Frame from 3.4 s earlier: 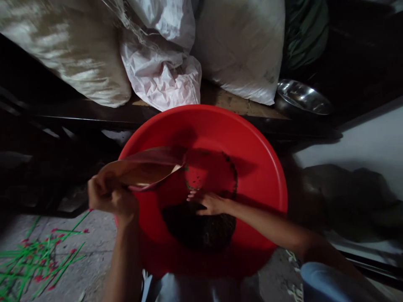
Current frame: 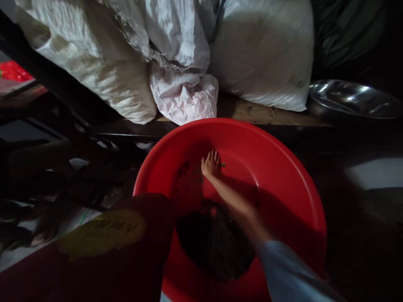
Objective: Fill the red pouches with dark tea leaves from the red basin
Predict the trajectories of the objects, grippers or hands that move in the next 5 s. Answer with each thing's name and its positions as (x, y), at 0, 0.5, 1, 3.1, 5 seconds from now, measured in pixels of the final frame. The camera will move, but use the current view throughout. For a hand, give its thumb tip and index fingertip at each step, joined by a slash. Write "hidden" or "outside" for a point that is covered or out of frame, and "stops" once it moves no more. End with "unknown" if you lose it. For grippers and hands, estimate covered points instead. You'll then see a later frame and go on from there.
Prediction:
red paper pouch: hidden hidden (175, 173) (202, 176) (193, 176)
right hand: (198, 163)/(200, 155) (180, 233)/(172, 220) (207, 247)/(197, 227) unknown

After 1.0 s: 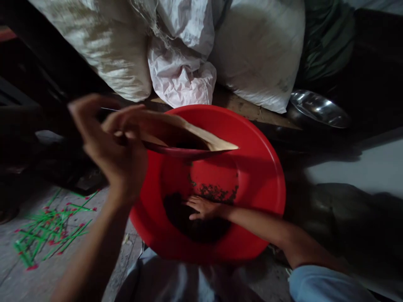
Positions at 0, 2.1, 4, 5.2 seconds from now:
red paper pouch: (176, 137) (197, 148) (188, 149) (202, 157)
left hand: (134, 129)/(127, 114) (178, 156)/(186, 134) (171, 159)/(177, 134) (183, 163)/(200, 136)

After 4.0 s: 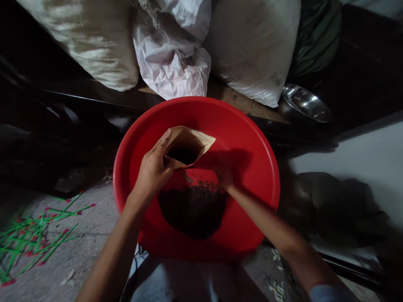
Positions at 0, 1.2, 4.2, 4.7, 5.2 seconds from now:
red paper pouch: (188, 148) (203, 156) (174, 142) (179, 140) (180, 142)
left hand: (169, 159)/(175, 131) (183, 163)/(201, 133) (156, 149)/(157, 127) (158, 149)/(162, 128) (159, 150)/(166, 131)
right hand: (216, 167)/(218, 161) (215, 173)/(212, 162) (218, 161)/(219, 151) (224, 189)/(230, 181) (187, 217)/(197, 200)

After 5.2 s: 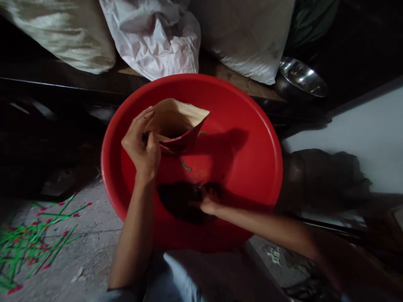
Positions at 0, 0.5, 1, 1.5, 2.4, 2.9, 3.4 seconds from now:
red paper pouch: (176, 126) (193, 151) (213, 166) (214, 161) (198, 148) (199, 145) (200, 146)
left hand: (153, 138)/(159, 113) (174, 159)/(183, 143) (186, 174)/(211, 149) (193, 166)/(212, 138) (185, 140)/(189, 119) (185, 144)/(189, 127) (186, 142)/(192, 125)
right hand: (190, 205)/(198, 187) (190, 206)/(189, 203) (224, 200)/(221, 189) (253, 140)/(242, 121) (217, 182)/(211, 180) (169, 196)/(162, 188) (167, 220)/(158, 199)

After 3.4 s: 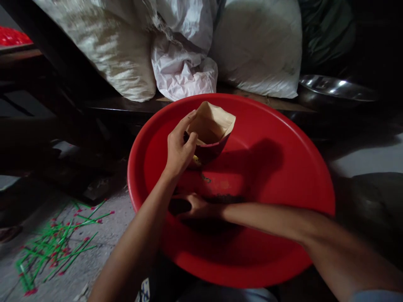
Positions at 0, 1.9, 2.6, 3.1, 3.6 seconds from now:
red paper pouch: (210, 134) (205, 142) (203, 136) (197, 139) (197, 139)
left hand: (196, 130)/(201, 113) (195, 129)/(193, 107) (192, 128)/(190, 109) (180, 133)/(180, 117) (182, 137)/(182, 119)
right hand: (174, 220)/(169, 199) (218, 79)/(209, 95) unknown

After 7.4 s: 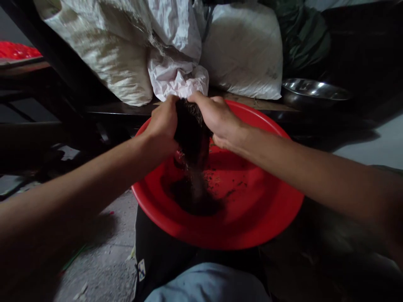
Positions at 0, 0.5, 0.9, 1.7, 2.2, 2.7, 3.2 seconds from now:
red paper pouch: (192, 153) (192, 153) (192, 153) (191, 131) (188, 136) (188, 134) (182, 133)
right hand: (189, 92)/(187, 112) (183, 105)/(184, 114) (199, 115)/(193, 116) (199, 180)/(198, 168) (178, 211)/(174, 194) (184, 213)/(182, 208) (182, 125)/(178, 124)

